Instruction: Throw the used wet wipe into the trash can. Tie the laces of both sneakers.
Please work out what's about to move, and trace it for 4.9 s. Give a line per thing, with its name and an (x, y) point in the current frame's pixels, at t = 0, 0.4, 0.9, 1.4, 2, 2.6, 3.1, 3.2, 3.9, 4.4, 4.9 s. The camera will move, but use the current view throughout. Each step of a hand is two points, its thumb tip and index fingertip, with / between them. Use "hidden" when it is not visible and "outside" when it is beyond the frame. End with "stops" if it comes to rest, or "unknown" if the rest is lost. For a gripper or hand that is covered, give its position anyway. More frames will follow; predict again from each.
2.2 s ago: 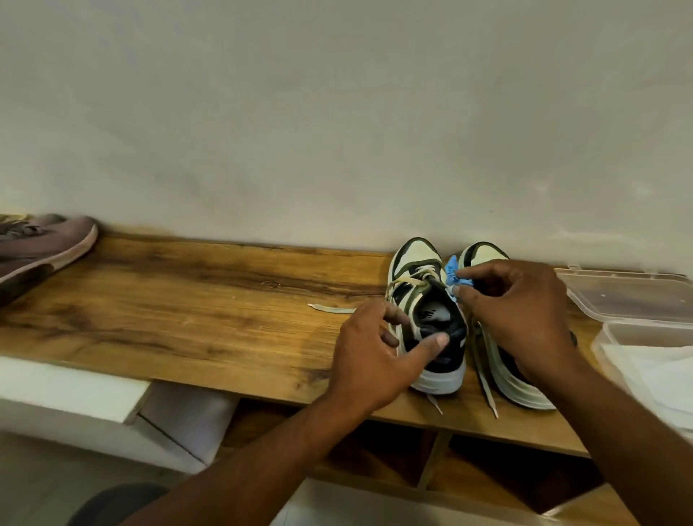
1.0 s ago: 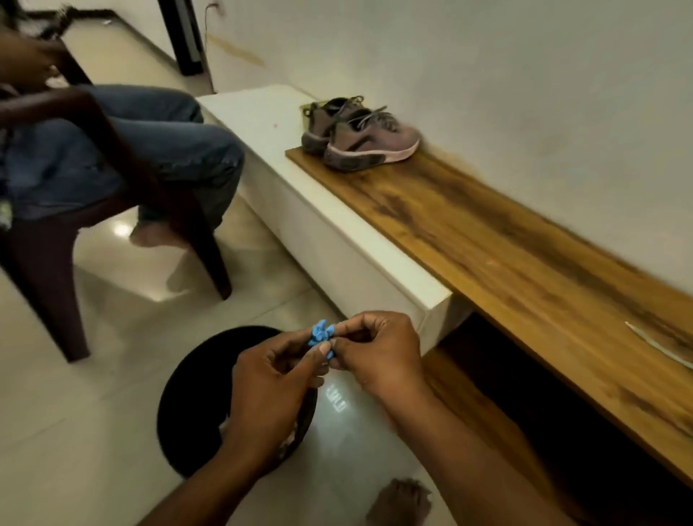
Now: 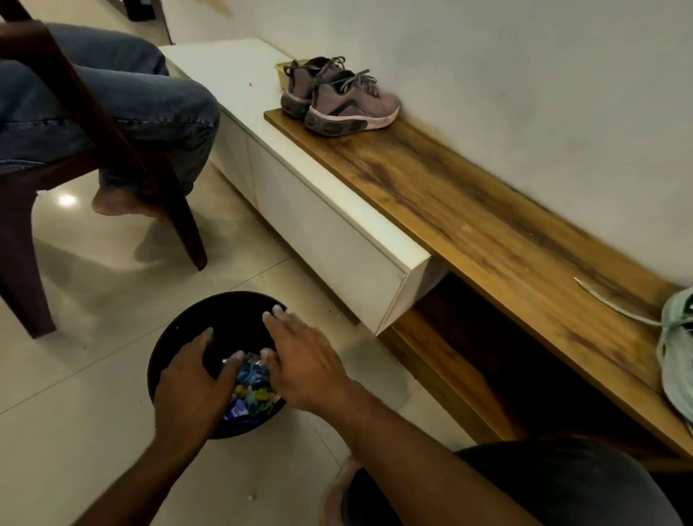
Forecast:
green and white sneaker: (680, 352) (680, 352) (680, 352) (680, 352) (680, 352) outside (684, 346) (674, 338) outside stops
left hand: (240, 355)/(212, 332) (377, 305)/(352, 259) (629, 302)/(599, 230) outside outside outside outside outside/(688, 287) outside outside outside
right hand: (266, 348)/(270, 308) (384, 303)/(408, 259) (647, 310)/(692, 263) outside outside outside outside outside outside outside outside

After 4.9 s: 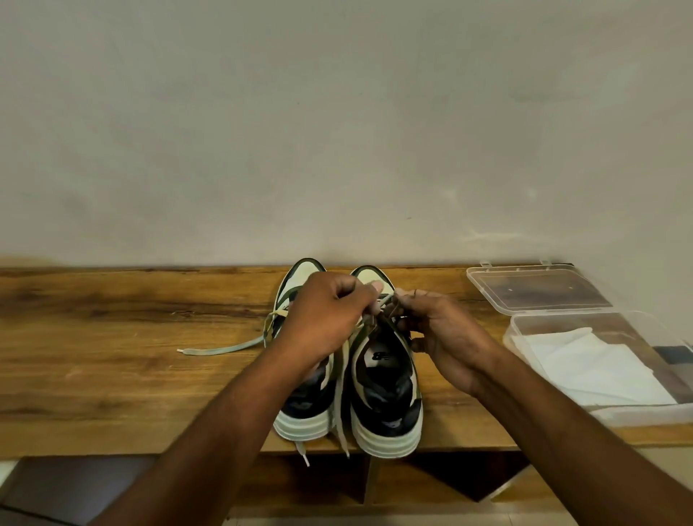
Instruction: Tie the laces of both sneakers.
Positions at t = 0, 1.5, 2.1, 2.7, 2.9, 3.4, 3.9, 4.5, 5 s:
green and white sneaker: (382, 361) (390, 365) (391, 365) (392, 365) (390, 365) (389, 366) (386, 358) (381, 328) (389, 323)
left hand: (378, 280)/(376, 314) (357, 297)/(339, 277) (385, 312)/(375, 327) (384, 304)/(382, 295) (384, 297)/(379, 286) (392, 255)/(387, 250) (399, 218)/(398, 211) (389, 159)/(369, 144) (407, 114)/(397, 108)
right hand: (392, 291)/(383, 307) (407, 287)/(399, 273) (390, 322)/(397, 319) (392, 302)/(390, 303) (391, 297)/(387, 297) (397, 263)/(391, 265) (405, 218)/(396, 222) (403, 162)/(395, 161) (423, 116)/(414, 125)

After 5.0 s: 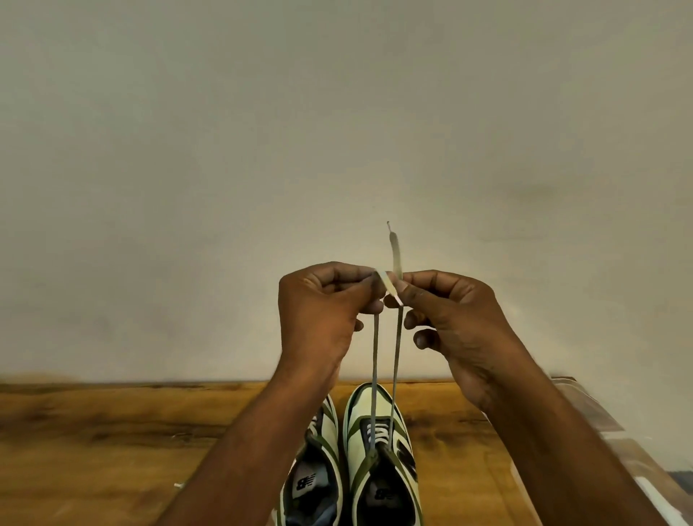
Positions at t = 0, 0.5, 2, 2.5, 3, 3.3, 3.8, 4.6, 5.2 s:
green and white sneaker: (380, 464) (379, 464) (373, 471) (374, 475) (376, 475) (376, 476) (374, 478) (379, 482) (384, 504)
left hand: (385, 279)/(378, 274) (378, 245)/(375, 241) (376, 268)/(373, 247) (362, 259)/(360, 252) (364, 259)/(362, 255) (365, 263)/(365, 260) (370, 266)/(372, 273) (347, 279)/(347, 280) (295, 307)/(292, 307)
right hand: (397, 284)/(392, 285) (402, 264)/(396, 261) (381, 263)/(380, 261) (372, 267)/(399, 237) (382, 267)/(381, 264) (372, 289)/(376, 274) (389, 272)/(391, 270) (422, 286)/(434, 286) (475, 331)/(483, 326)

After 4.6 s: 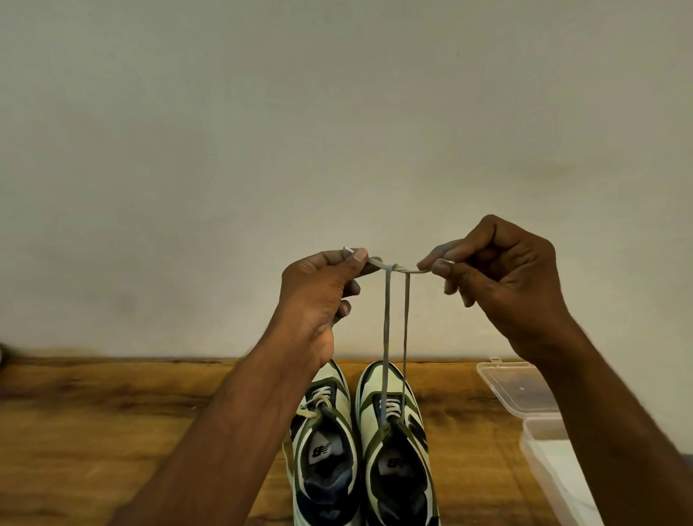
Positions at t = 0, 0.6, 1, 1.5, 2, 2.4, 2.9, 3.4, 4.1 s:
green and white sneaker: (394, 448) (398, 469) (397, 473) (396, 468) stops
left hand: (363, 256)/(362, 257) (310, 284)/(308, 284) (284, 306)/(282, 307) (228, 351)/(228, 350) (231, 369)/(235, 374) (308, 386)/(294, 357) (380, 410)/(381, 414) (380, 416)/(377, 421) (370, 414)/(364, 414)
right hand: (439, 261)/(450, 262) (490, 307)/(499, 303) (519, 326)/(537, 324) (569, 367)/(584, 364) (567, 391)/(568, 385) (511, 391)/(497, 381) (399, 421)/(408, 423) (405, 426)/(409, 429) (430, 436)/(438, 438)

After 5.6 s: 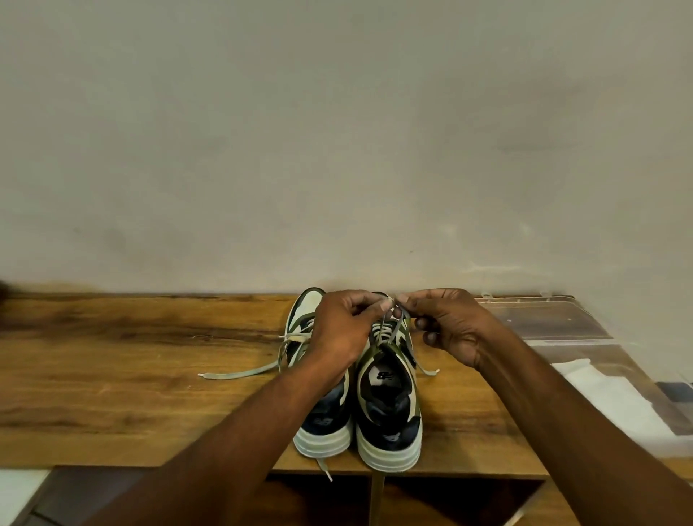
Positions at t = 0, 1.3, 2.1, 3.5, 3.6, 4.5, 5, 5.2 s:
left hand: (387, 303)/(394, 302) (391, 320)/(381, 309) (383, 315)/(377, 310) (376, 312)/(375, 308) (376, 313)/(376, 309) (355, 311)/(353, 322) (355, 317)/(354, 323) (363, 323)/(360, 319)
right hand: (398, 302)/(397, 305) (391, 314)/(389, 308) (387, 302)/(394, 300) (375, 324)/(383, 323) (376, 322)/(386, 309) (437, 374)/(433, 365) (441, 386)/(438, 378) (434, 366)/(430, 359)

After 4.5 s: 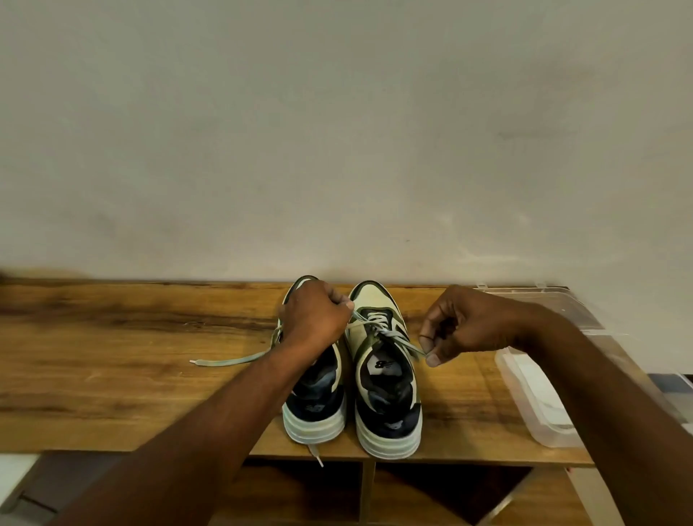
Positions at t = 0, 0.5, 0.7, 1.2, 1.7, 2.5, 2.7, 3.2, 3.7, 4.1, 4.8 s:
green and white sneaker: (313, 367) (313, 367) (313, 367) (313, 367) (313, 367) (313, 367) (313, 367) (313, 367) (296, 359) (315, 360) (342, 361)
green and white sneaker: (383, 370) (390, 371) (390, 372) (389, 371) (398, 366) (455, 362) (456, 364) (454, 347) stops
left hand: (349, 300)/(347, 311) (349, 306)/(348, 312) (357, 311)/(354, 308) (394, 358)/(374, 337) (387, 349)/(395, 340) (441, 349)/(437, 330) (460, 333)/(434, 305) (285, 309)/(262, 299) (293, 328)/(293, 323) (316, 326)/(317, 319) (339, 324)/(325, 316)
right hand: (430, 363)/(426, 354) (434, 375)/(431, 367) (427, 355)/(424, 348) (393, 353)/(407, 337) (407, 345)/(411, 345) (466, 347)/(469, 342) (452, 326)/(477, 313) (334, 313)/(350, 312) (325, 320)/(320, 329) (347, 320)/(340, 331) (374, 313)/(377, 311)

